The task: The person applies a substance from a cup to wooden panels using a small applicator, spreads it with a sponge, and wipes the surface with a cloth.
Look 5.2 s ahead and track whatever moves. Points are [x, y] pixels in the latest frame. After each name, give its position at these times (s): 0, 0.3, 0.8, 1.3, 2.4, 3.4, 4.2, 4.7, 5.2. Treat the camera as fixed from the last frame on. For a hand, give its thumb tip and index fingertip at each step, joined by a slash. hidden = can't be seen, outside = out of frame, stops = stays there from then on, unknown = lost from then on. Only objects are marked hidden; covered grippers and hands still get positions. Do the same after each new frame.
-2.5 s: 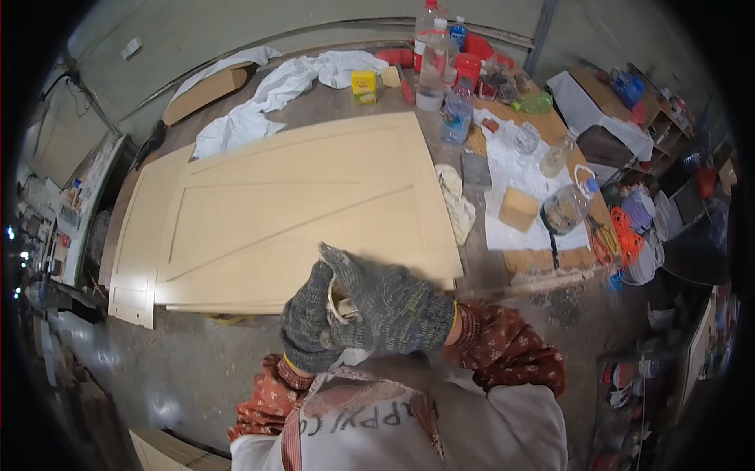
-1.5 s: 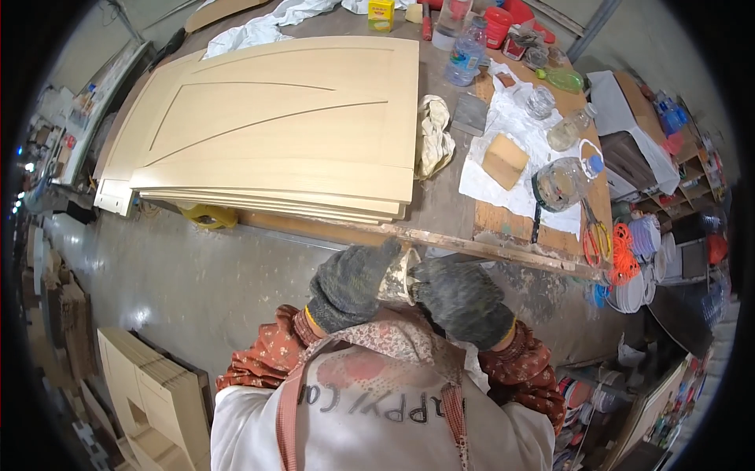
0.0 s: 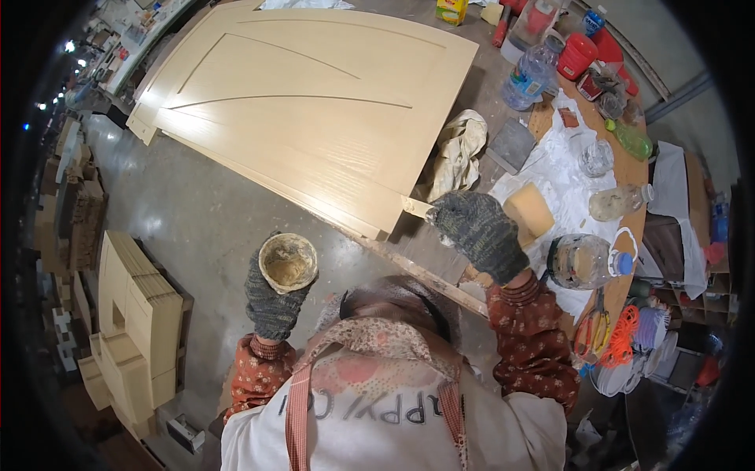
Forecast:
small cup of beige putty: [288, 261] [265, 253] [253, 131] [315, 98] [310, 102] [312, 105] [319, 106] [344, 99] [183, 97]
small flat putty applicator: [418, 208] [420, 211] [496, 107] [495, 87] [495, 93] [491, 68] [496, 73] [498, 36] [355, 9]
left hand: [313, 273]/[280, 244] [288, 261]/[255, 237] [276, 150]/[258, 108] [317, 125]/[329, 78] [314, 129]/[329, 81] [315, 129]/[329, 82] [323, 129]/[340, 85] [334, 119]/[357, 83] [174, 104]/[197, 83]
right hand: [447, 229]/[435, 210] [469, 230]/[457, 207] [509, 143]/[510, 121] [497, 98]/[506, 91] [497, 106]/[505, 100] [490, 78]/[500, 71] [501, 88]/[509, 83] [503, 51]/[508, 43] [319, 21]/[333, 14]

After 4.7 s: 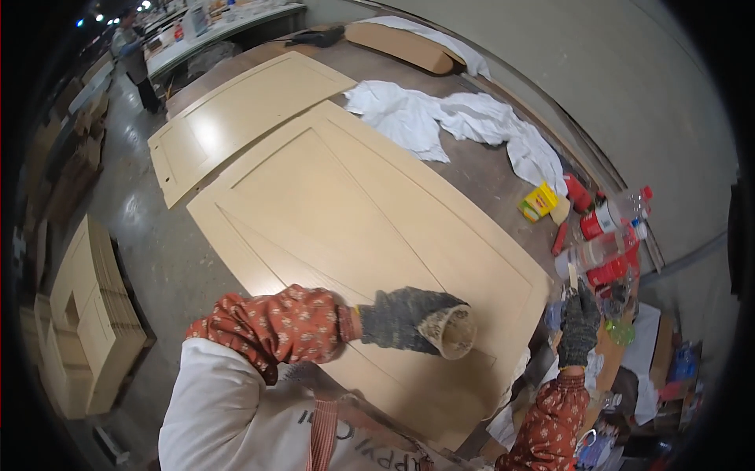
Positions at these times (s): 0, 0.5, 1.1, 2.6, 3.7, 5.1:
small cup of beige putty: [451, 331] [265, 238] [197, 224] [196, 226] [195, 227] [192, 195]
small flat putty applicator: [573, 277] [475, 198] [340, 120] [241, 201] [243, 208] [224, 209]
left hand: [441, 354]/[463, 312] [254, 249]/[286, 222] [203, 242]/[208, 199] [202, 238]/[194, 214] [195, 238]/[197, 213] [187, 205]/[203, 179]
right hand: [572, 296]/[577, 283] [448, 212]/[459, 202] [336, 128]/[351, 121] [248, 212]/[243, 192] [241, 220]/[253, 203] [206, 239]/[219, 207]

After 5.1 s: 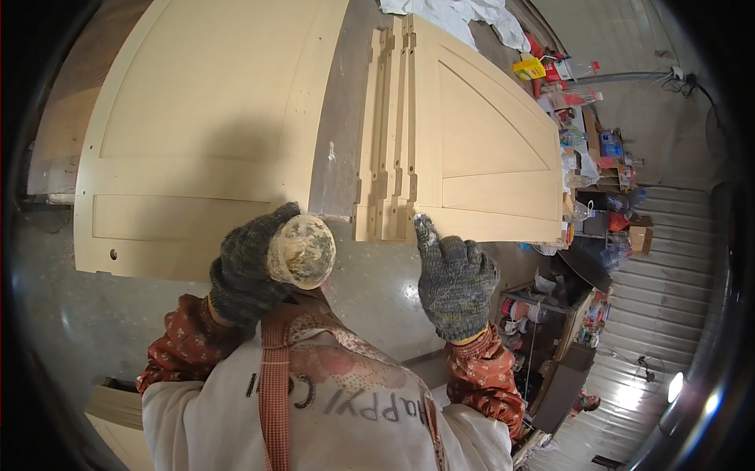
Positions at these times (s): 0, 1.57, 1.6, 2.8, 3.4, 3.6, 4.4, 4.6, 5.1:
small cup of beige putty: [302, 251] [294, 252] [297, 255] [332, 269] [360, 276] [355, 275] [330, 255] [346, 279] [367, 310]
small flat putty applicator: [418, 219] [426, 241] [430, 238] [421, 262] [434, 266] [452, 250] [462, 212] [448, 195] [445, 197]
left hand: [309, 268]/[294, 213] [299, 269]/[288, 219] [300, 270]/[290, 220] [333, 291]/[338, 236] [360, 290]/[378, 250] [357, 292]/[369, 251] [353, 265]/[320, 229] [367, 282]/[331, 264] [385, 303]/[349, 304]
right hand: [444, 262]/[428, 223] [434, 264]/[439, 241] [437, 264]/[443, 240] [419, 289]/[437, 268] [428, 289]/[446, 264] [453, 272]/[465, 252] [480, 220]/[472, 200] [470, 203]/[457, 184] [460, 189]/[449, 181]

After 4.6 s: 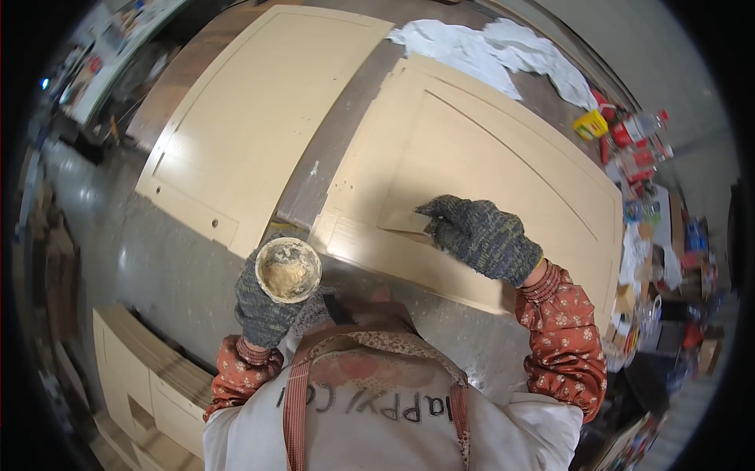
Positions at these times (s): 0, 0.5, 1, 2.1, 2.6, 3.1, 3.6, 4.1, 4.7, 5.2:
small cup of beige putty: [288, 270] [299, 310] [296, 315] [321, 300] [335, 277] [341, 273] [335, 275] [345, 277] [350, 262] [324, 279]
small flat putty applicator: [412, 221] [401, 220] [387, 222] [387, 208] [368, 268] [386, 276] [372, 265] [391, 264] [408, 223] [391, 220]
left hand: [310, 285]/[277, 249] [324, 316]/[281, 292] [322, 320]/[280, 302] [342, 309]/[302, 283] [358, 295]/[318, 264] [365, 296]/[326, 258] [361, 294]/[316, 258] [358, 289]/[324, 248] [358, 277]/[326, 239] [342, 290]/[305, 257]
right hand: [434, 234]/[430, 215] [426, 217]/[403, 200] [412, 220]/[387, 207] [416, 220]/[399, 200] [397, 273]/[387, 252] [443, 292]/[412, 274] [430, 274]/[398, 260] [434, 267]/[408, 249] [446, 238]/[416, 216] [418, 229]/[400, 207]

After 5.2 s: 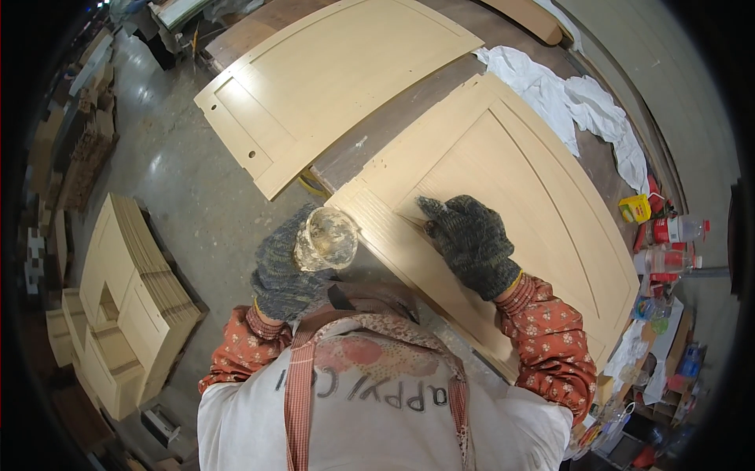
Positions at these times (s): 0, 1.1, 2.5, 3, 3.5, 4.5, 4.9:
small cup of beige putty: [328, 239] [328, 243] [322, 247] [309, 250] [309, 247] [262, 172] [270, 168]
small flat putty applicator: [412, 212] [413, 210] [421, 222] [407, 223] [403, 218] [436, 227] [426, 223]
left hand: [340, 257]/[320, 211] [342, 262]/[319, 216] [335, 266]/[308, 225] [327, 273]/[296, 228] [325, 266]/[299, 223] [270, 187]/[261, 148] [277, 187]/[273, 142]
right hand: [433, 231]/[424, 203] [432, 227]/[425, 199] [448, 243]/[435, 216] [448, 250]/[425, 217] [441, 240]/[416, 211] [450, 248]/[445, 221] [447, 250]/[443, 218]

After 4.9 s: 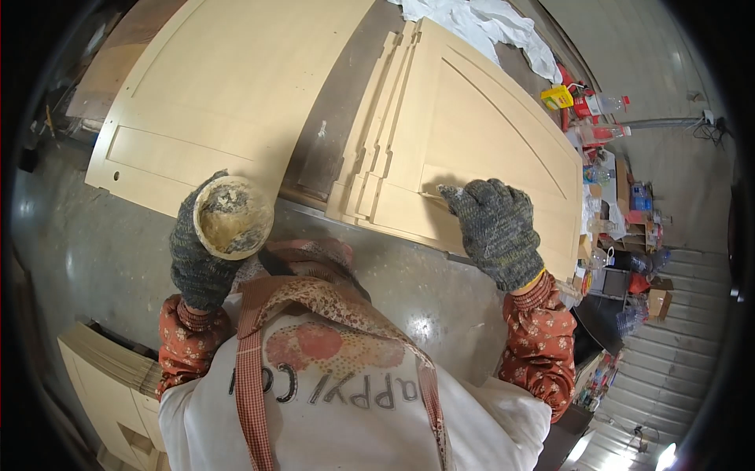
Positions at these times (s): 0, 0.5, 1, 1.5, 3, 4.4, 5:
small cup of beige putty: [232, 218] [229, 216] [229, 210] [231, 203] [237, 201] [362, 276] [240, 168]
small flat putty applicator: [434, 198] [453, 191] [432, 208] [431, 219] [400, 201] [499, 257] [443, 47]
left hand: [251, 233]/[219, 185] [240, 237]/[217, 200] [241, 231]/[217, 183] [237, 223]/[218, 176] [248, 222]/[235, 167] [370, 299]/[374, 252] [254, 186]/[234, 141]
right hand: [465, 216]/[450, 189] [472, 212]/[468, 188] [442, 232]/[445, 206] [444, 242]/[449, 218] [410, 237]/[416, 203] [505, 284]/[517, 272] [467, 69]/[458, 52]

